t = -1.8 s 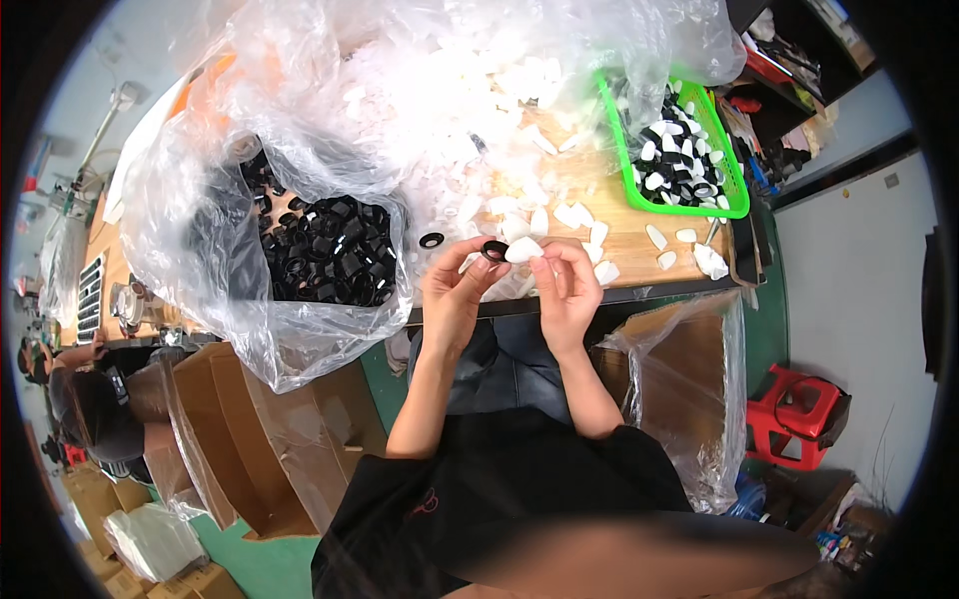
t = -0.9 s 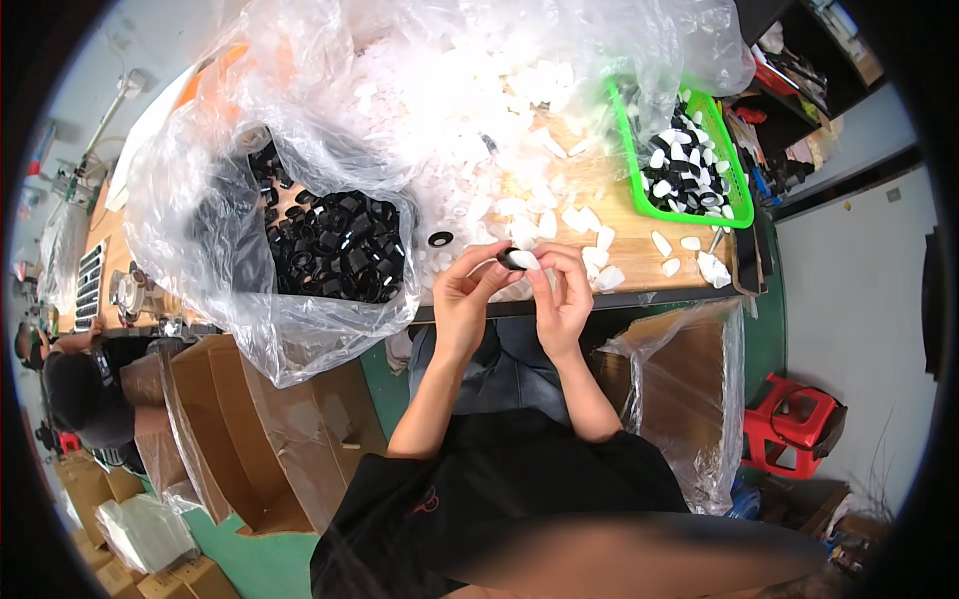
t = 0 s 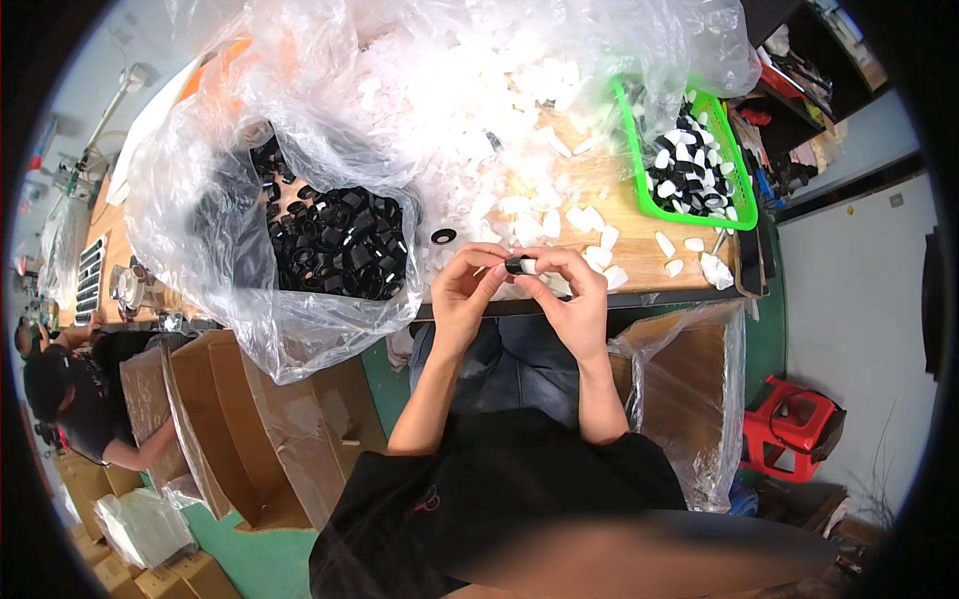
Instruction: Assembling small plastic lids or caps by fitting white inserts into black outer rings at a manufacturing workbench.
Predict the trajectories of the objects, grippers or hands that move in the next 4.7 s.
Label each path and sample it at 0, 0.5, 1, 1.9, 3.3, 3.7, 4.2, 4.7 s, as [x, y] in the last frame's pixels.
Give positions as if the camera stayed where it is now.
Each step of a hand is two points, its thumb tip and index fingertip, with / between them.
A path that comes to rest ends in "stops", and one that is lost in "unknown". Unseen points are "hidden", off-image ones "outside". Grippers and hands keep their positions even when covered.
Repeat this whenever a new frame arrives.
black oval plastic ring: [514, 267] [528, 254] [529, 255] [476, 248] [486, 264] [493, 257] [494, 264] [504, 270]
white plastic insert: [527, 265] [509, 266] [511, 265] [476, 248] hidden [493, 257] hidden hidden
left hand: [503, 275]/[501, 268] [498, 268]/[498, 267] [504, 268]/[506, 270] [483, 265]/[476, 241] [485, 276]/[484, 252] [492, 267]/[490, 246] [504, 270]/[504, 246] [495, 270]/[499, 259]
right hand: [522, 280]/[534, 264] [530, 267]/[531, 257] [535, 265]/[531, 255] [514, 183]/[518, 185] [519, 276]/[500, 264] [581, 185]/[585, 185] [513, 263]/[506, 257] [504, 272]/[506, 257]

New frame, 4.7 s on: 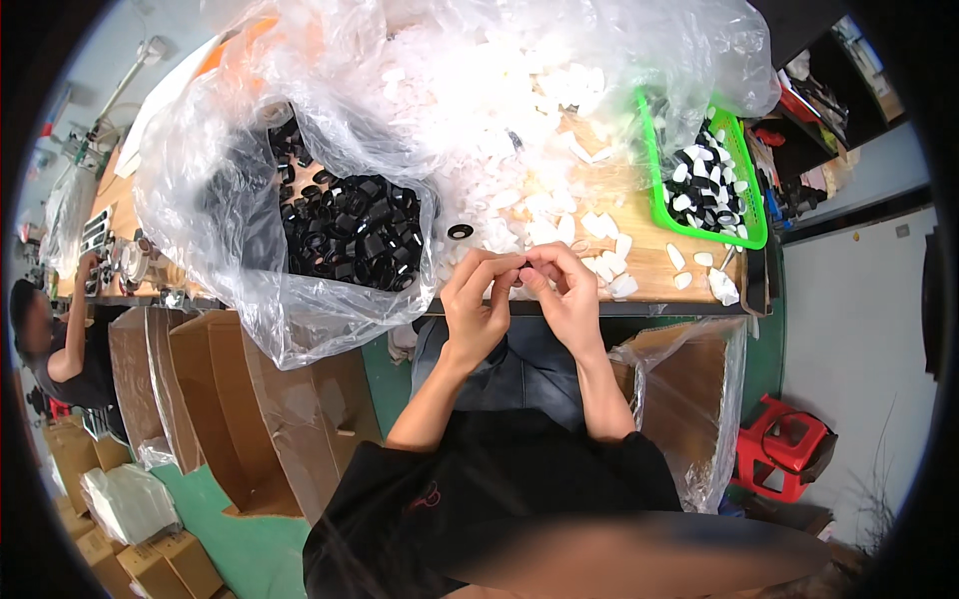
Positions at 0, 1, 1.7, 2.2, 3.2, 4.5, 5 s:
black oval plastic ring: hidden [386, 231] [522, 259] [523, 265] [532, 264] [530, 270] [508, 252]
white plastic insert: hidden [594, 225] [538, 263] [540, 266] [544, 265] [512, 277] [508, 252]
left hand: [514, 269]/[519, 258] [387, 235]/[381, 221] [509, 264]/[514, 244] [512, 264]/[517, 244] [517, 270]/[519, 264] [523, 278]/[526, 270] [505, 267]/[503, 243]
right hand: [522, 272]/[525, 258] [604, 228]/[604, 218] [545, 270]/[557, 263] [525, 278]/[543, 260] [534, 282]/[546, 265] [542, 273]/[534, 268] [525, 197]/[514, 185]

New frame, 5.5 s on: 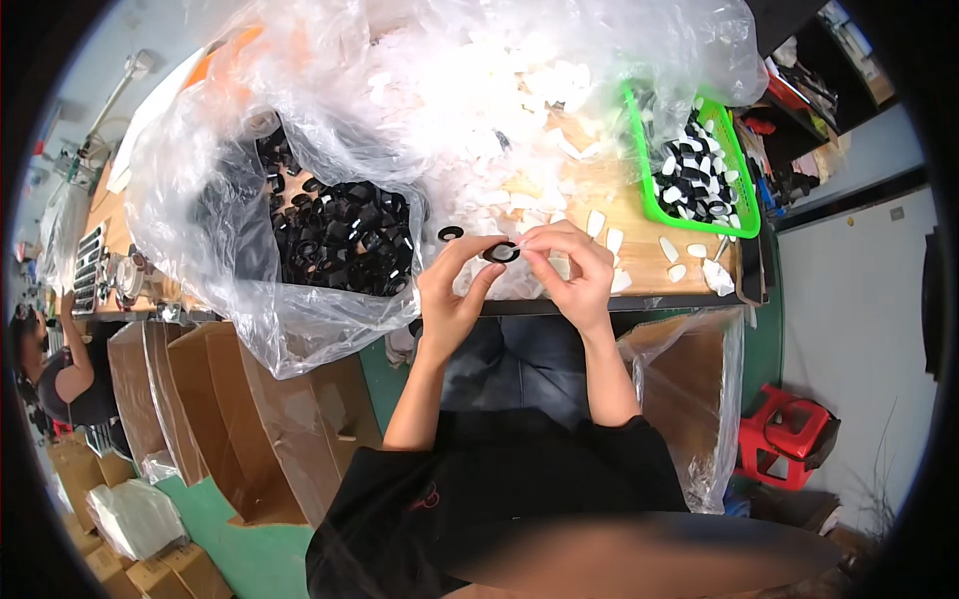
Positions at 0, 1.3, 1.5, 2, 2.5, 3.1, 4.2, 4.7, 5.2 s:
black oval plastic ring: [501, 253] [435, 249] [452, 246] [489, 252] [507, 257] hidden hidden hidden hidden
white plastic insert: [501, 253] [435, 249] [452, 246] hidden hidden hidden hidden hidden hidden
white plastic insert: hidden hidden hidden hidden hidden hidden [531, 233] [512, 253] [509, 260]
left hand: [499, 267]/[495, 242] [437, 258]/[426, 237] [451, 259]/[442, 238] [488, 261]/[487, 237] [495, 264]/[499, 249] [366, 273]/[351, 256] [489, 262]/[479, 231] [495, 265]/[492, 237] [483, 256]/[477, 237]
right hand: [528, 251]/[532, 241] [512, 210]/[504, 204] [515, 227]/[512, 222] [512, 265]/[504, 256] [506, 271]/[503, 248] [695, 201]/[707, 185] [536, 240]/[546, 225] [513, 262]/[526, 252] [505, 272]/[523, 253]

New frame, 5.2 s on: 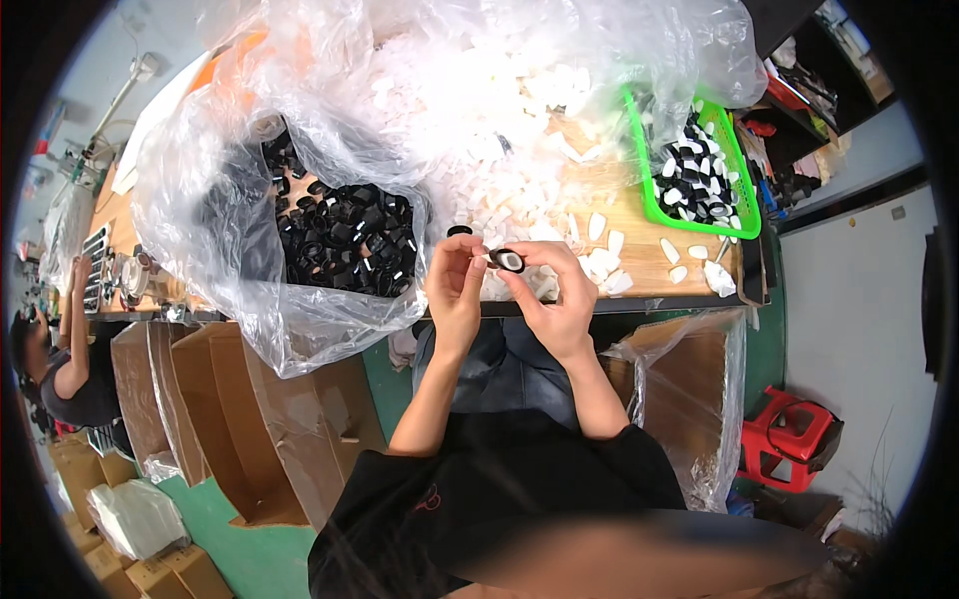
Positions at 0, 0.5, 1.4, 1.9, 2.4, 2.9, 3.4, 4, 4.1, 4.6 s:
black oval plastic ring: [505, 261] [505, 268] [532, 248] [506, 276] [493, 258] [500, 258] [502, 259] [475, 255] [464, 251] [430, 242]
white plastic insert: [511, 261] [513, 269] [513, 258] [494, 283] [493, 258] [500, 258] [503, 259] [475, 255] [464, 251] [430, 242]
left hand: [485, 258]/[479, 239] [491, 274]/[486, 271] [475, 251]/[508, 257] [504, 275]/[504, 267] [494, 273]/[486, 249] [501, 270]/[494, 246] [505, 272]/[500, 246] [476, 266]/[470, 245] [468, 264]/[459, 242] [434, 253]/[421, 237]
right hand: [507, 272]/[524, 254] [509, 281]/[517, 267] [536, 259]/[533, 247] [520, 278]/[513, 271] [519, 212]/[517, 206] [525, 261]/[525, 250] [533, 269]/[524, 258] [542, 207]/[533, 202] [525, 208]/[515, 204] [482, 226]/[472, 219]

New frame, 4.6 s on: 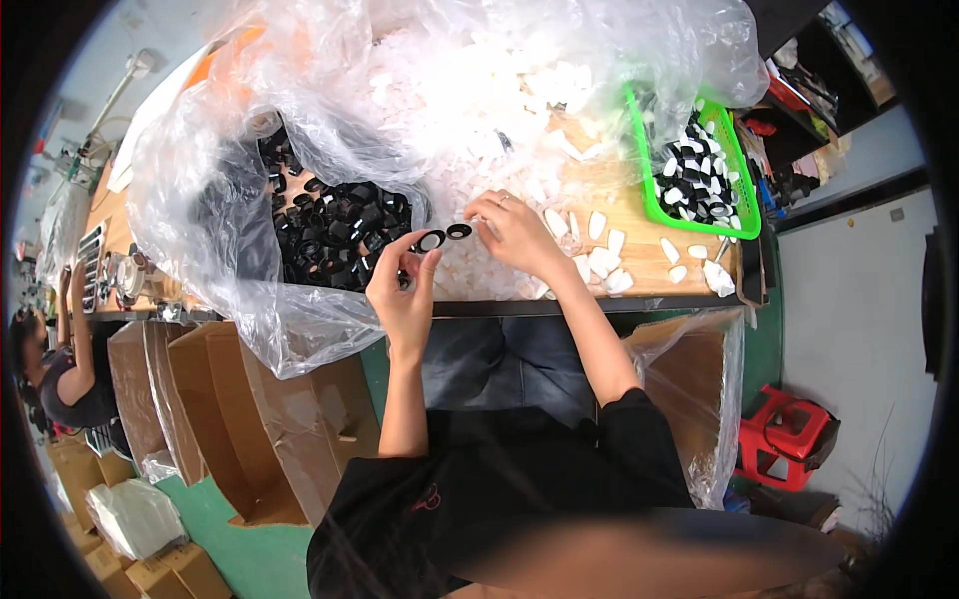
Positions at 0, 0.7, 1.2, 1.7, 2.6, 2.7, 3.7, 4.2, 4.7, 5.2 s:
black oval plastic ring: [430, 241] [435, 245] [505, 261] [519, 270] hidden hidden hidden hidden hidden hidden
white plastic insert: [430, 241] [435, 245] [506, 261] hidden hidden hidden hidden hidden hidden hidden
black oval plastic ring: hidden hidden hidden hidden [384, 244] [384, 244] [515, 264] [523, 269] stops
white plastic insert: hidden hidden hidden hidden hidden hidden [534, 272] [540, 272] [511, 271] [506, 270]
left hand: [434, 252]/[421, 235] [437, 256]/[426, 238] [504, 275]/[503, 250] [508, 276]/[512, 259] [395, 252]/[390, 235] [397, 251]/[391, 235] [496, 270]/[500, 255] [498, 267]/[500, 265] [508, 277]/[503, 269] [501, 279]/[499, 272]
right hand: [482, 224]/[473, 217] [537, 255]/[534, 257] [537, 273]/[535, 264] [520, 277]/[518, 258] [617, 215]/[622, 202] [606, 218]/[610, 205] [524, 276]/[540, 261] [513, 289]/[550, 254] [522, 287]/[543, 269] [525, 287]/[532, 270]

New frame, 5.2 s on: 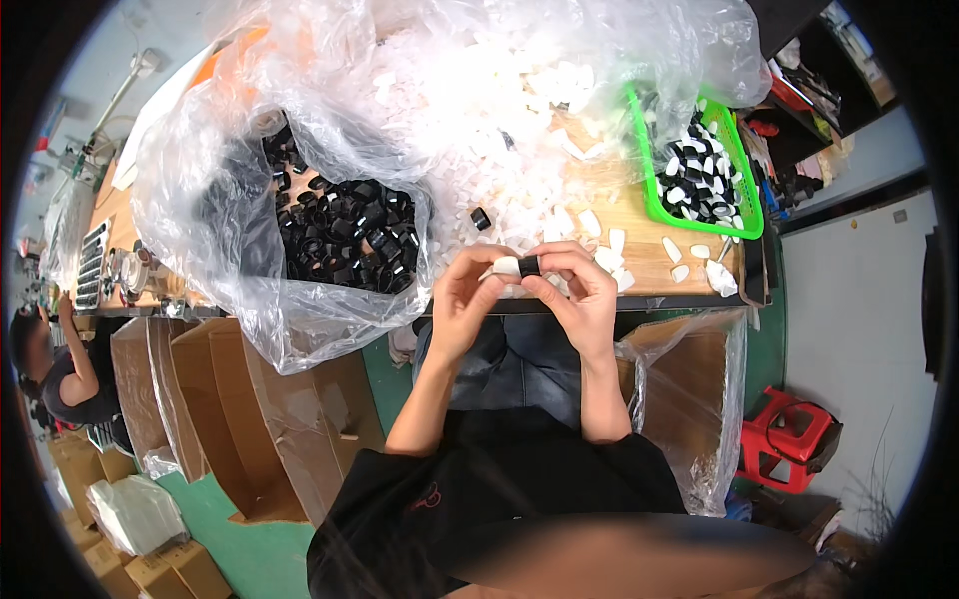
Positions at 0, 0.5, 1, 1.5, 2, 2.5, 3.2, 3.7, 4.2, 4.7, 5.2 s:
black oval plastic ring: [529, 267] [533, 265] [534, 260] [524, 279] [519, 284] [527, 283] [509, 271] [477, 259] [483, 250] [509, 254] [517, 260]
white plastic insert: [506, 267] [514, 270] [513, 268] [522, 279] [499, 281] [509, 283] [508, 271] [472, 265] [483, 250] [511, 254] [517, 260]
left hand: [501, 276]/[499, 269] [499, 271]/[501, 271] [522, 279]/[519, 268] [516, 291]/[516, 265] [511, 291]/[517, 268] [520, 292]/[529, 273] [506, 285]/[502, 248] [478, 272]/[469, 252] [487, 267]/[473, 241] [510, 268]/[500, 245] [512, 275]/[505, 249]
right hand: [525, 284]/[532, 267] [531, 284]/[538, 267] [532, 278]/[537, 265] [530, 292]/[541, 275] [541, 297]/[535, 285] [541, 292]/[542, 288] [606, 241]/[601, 232] [593, 206]/[590, 203] [533, 222]/[527, 212] [538, 254]/[544, 243] [530, 267]/[531, 260]

